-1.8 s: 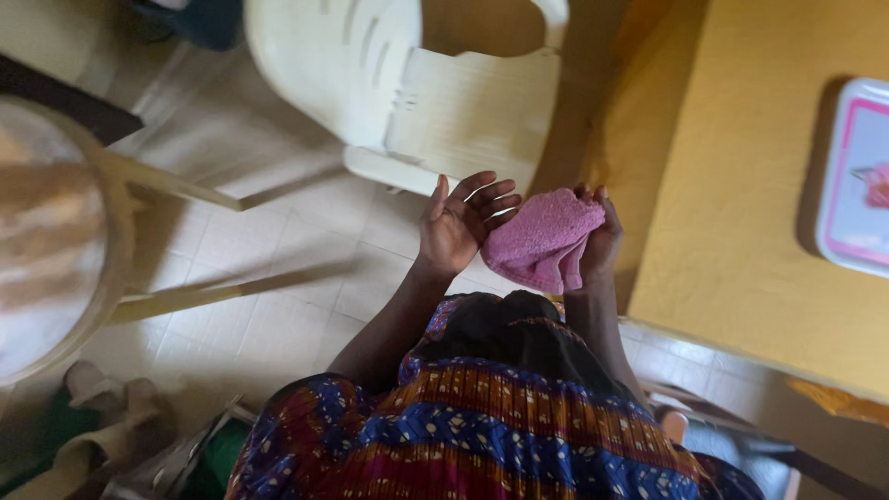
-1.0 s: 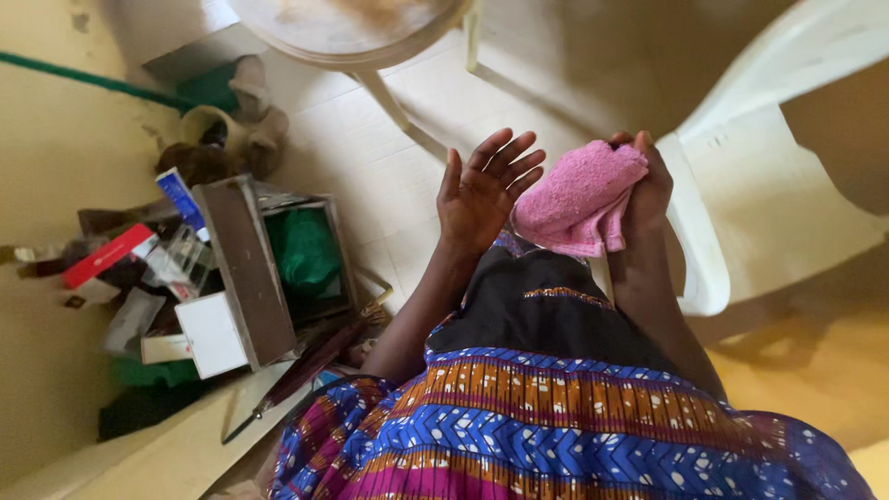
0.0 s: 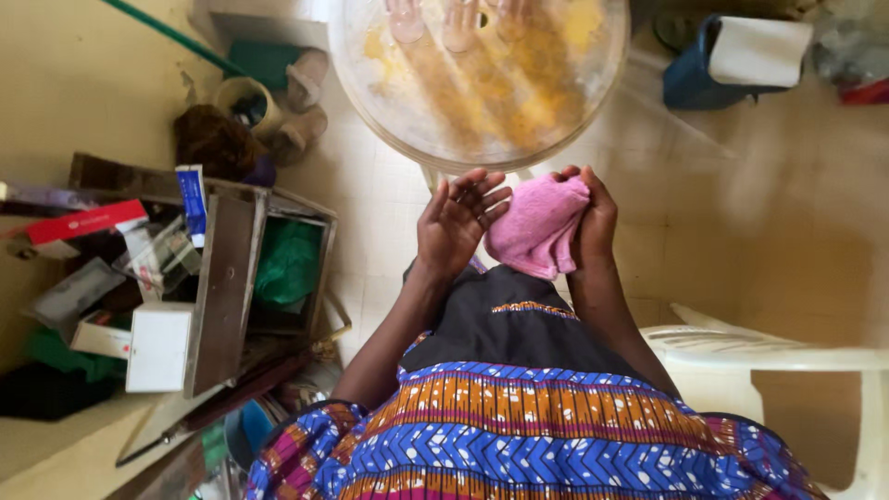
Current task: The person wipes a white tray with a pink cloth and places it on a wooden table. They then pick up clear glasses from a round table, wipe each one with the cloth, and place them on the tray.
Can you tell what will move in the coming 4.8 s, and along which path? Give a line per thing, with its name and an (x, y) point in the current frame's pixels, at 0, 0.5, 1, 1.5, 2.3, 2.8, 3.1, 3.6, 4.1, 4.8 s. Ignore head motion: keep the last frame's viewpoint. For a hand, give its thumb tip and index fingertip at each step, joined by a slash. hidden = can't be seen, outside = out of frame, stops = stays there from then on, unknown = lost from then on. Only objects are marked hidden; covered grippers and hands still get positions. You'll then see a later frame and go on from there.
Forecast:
pink cloth: (538, 224) (521, 136) (465, 71) (454, 64) (453, 57) (451, 67) (452, 96) (453, 101) (451, 107) (454, 84)
clear drinking glass: (460, 25) (460, 25) (460, 25) (460, 25) (462, 38) (464, 40) (459, 52) (458, 45) (463, 24) outside
left hand: (440, 179)/(482, 169) (444, 69)/(478, 64) (453, 49)/(460, 29) (420, 28)/(433, 23) (433, 25)/(443, 1) (432, 39)/(445, 18) (437, 40)/(442, 54) (444, 58)/(448, 56) (439, 58)/(445, 58) (454, 50)/(473, 52)
right hand: (593, 168)/(570, 173) (583, 81)/(562, 86) (513, 24)/(501, 23) (496, 31)/(489, 31) (485, 16)/(459, 50) (480, 21)/(457, 36) (476, 33)/(455, 46) (466, 36)/(451, 44) (463, 31)/(471, 8) (466, 24)/outside

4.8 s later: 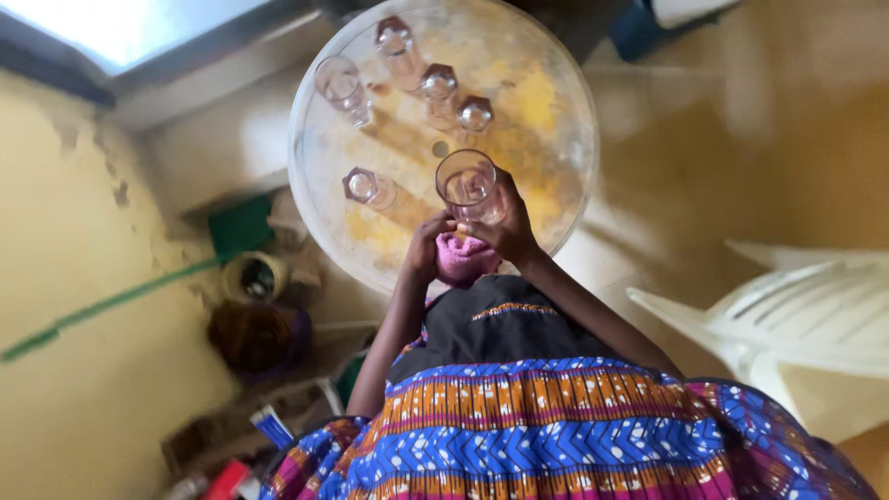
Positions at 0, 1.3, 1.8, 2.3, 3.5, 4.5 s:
pink cloth: (465, 257) (644, 470) (667, 495) outside outside outside
clear drinking glass: (469, 187) outside outside outside outside outside
left hand: (449, 228)/(465, 216) (713, 442)/(711, 460) (707, 464)/(706, 481) outside outside outside
right hand: (460, 229)/(480, 173) outside outside outside outside outside

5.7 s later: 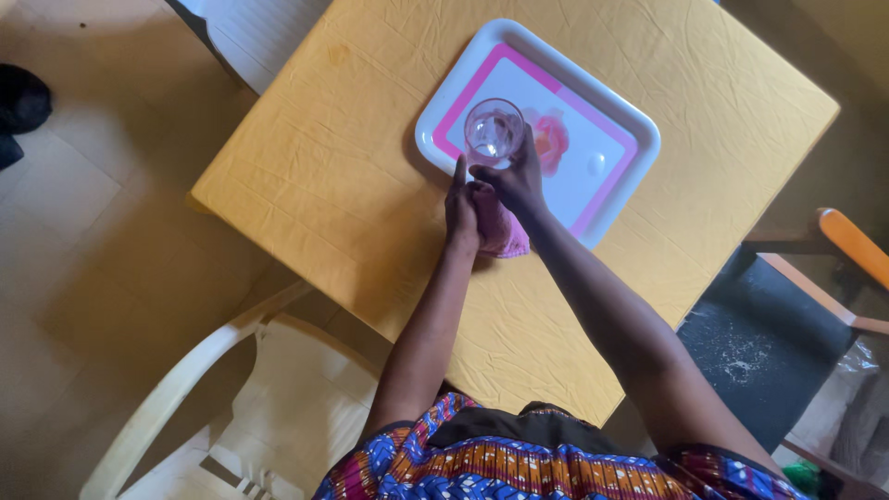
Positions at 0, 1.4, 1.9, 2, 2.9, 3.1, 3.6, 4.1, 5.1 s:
pink cloth: (499, 225) (486, 206) (488, 240) (495, 259) (538, 480) outside outside outside outside
clear drinking glass: (492, 136) (476, 118) (470, 115) (470, 115) (470, 115) (470, 115) (470, 115) hidden hidden
left hand: (470, 180)/(472, 164) (464, 165)/(452, 135) (462, 212)/(466, 185) (469, 229)/(479, 207) (488, 464)/(490, 438) outside/(489, 478) outside outside outside
right hand: (475, 171)/(502, 122) (465, 153)/(490, 97) (516, 190)/(505, 184) (517, 219)/(504, 214) (625, 453)/(582, 442) (611, 492)/(570, 486) outside outside outside

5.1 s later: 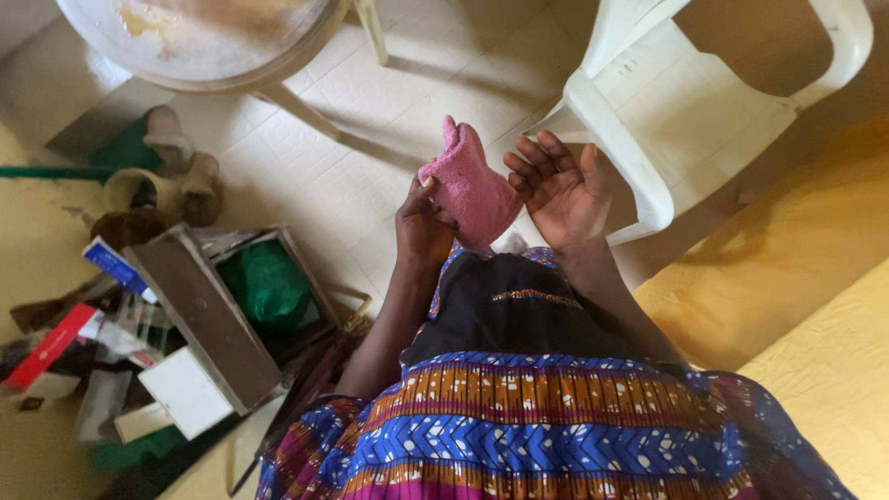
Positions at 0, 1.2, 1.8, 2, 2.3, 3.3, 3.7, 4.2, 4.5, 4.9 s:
pink cloth: (469, 187) (403, 114) (374, 74) (349, 68) (274, 34) (224, 44) (195, 8) outside outside outside
left hand: (428, 185)/(434, 170) (359, 121)/(360, 104) (330, 81)/(331, 64) (301, 74)/(304, 61) (230, 43)/(232, 30) (177, 48)/(180, 34) (145, 16)/(148, 2) outside outside outside
right hand: (594, 148)/(544, 138) outside/(433, 5) outside outside outside outside outside outside outside outside

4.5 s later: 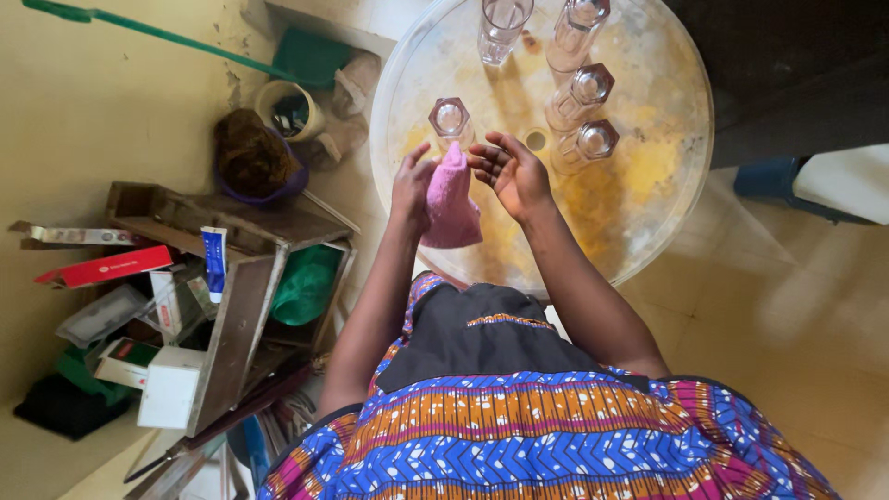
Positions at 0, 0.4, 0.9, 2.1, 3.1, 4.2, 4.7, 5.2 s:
pink cloth: (450, 201) (452, 184) (449, 185) (457, 223) (473, 259) (470, 344) (480, 415) outside
clear drinking glass: (450, 124) (450, 124) (449, 127) (459, 163) (484, 185) (536, 349) (554, 462) outside
left hand: (434, 162)/(430, 143) (440, 146)/(424, 118) (447, 147)/(434, 110) (454, 182)/(444, 162) (464, 199)/(491, 212) (510, 310)/(518, 330) (528, 405)/(535, 422) outside
right hand: (511, 137)/(491, 139) (496, 124)/(484, 130) (475, 115)/(469, 136) (466, 155)/(452, 158) (470, 227)/(498, 165) (493, 358)/(566, 352) (511, 452)/(582, 477) outside

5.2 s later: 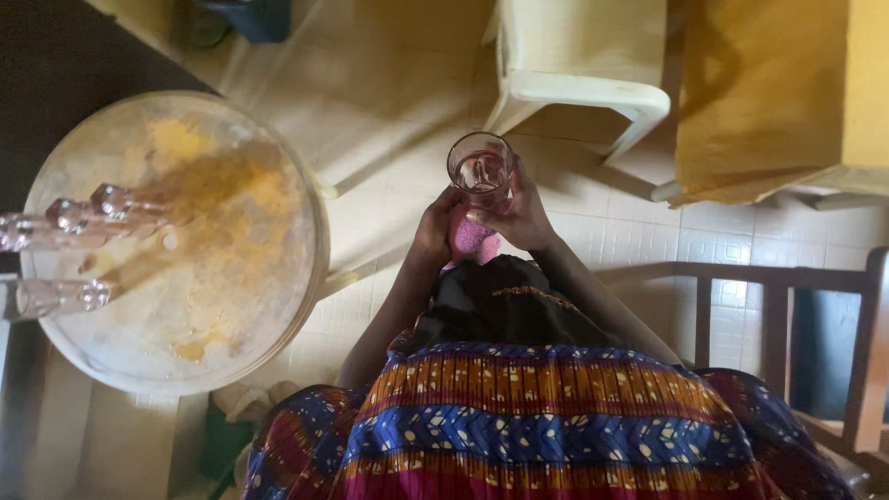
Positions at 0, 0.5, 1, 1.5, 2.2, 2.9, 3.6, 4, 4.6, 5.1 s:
pink cloth: (472, 236) (579, 247) (580, 246) (537, 251) (561, 235) (617, 223) (598, 195) (629, 143) (603, 203) (617, 176)
clear drinking glass: (482, 171) (633, 191) (633, 187) (545, 178) (555, 155) (539, 154) (571, 148) (590, 187) (585, 178) (592, 181)
left hand: (460, 188)/(486, 183) (584, 196)/(612, 210) (589, 198)/(594, 191) (557, 207)/(543, 185) (546, 168)/(549, 142) (523, 157)/(557, 135) (547, 152)/(592, 153) (574, 165)/(602, 176) (557, 159)/(595, 162) (569, 160)/(594, 157)
right hand: (472, 214)/(488, 149) (602, 221)/(638, 177) (608, 223)/(648, 174) (558, 226)/(558, 157) (562, 244)/(570, 189) (633, 226)/(626, 212) (581, 222)/(596, 184) (619, 161)/(633, 125) (585, 234)/(597, 192) (608, 197)/(618, 157)

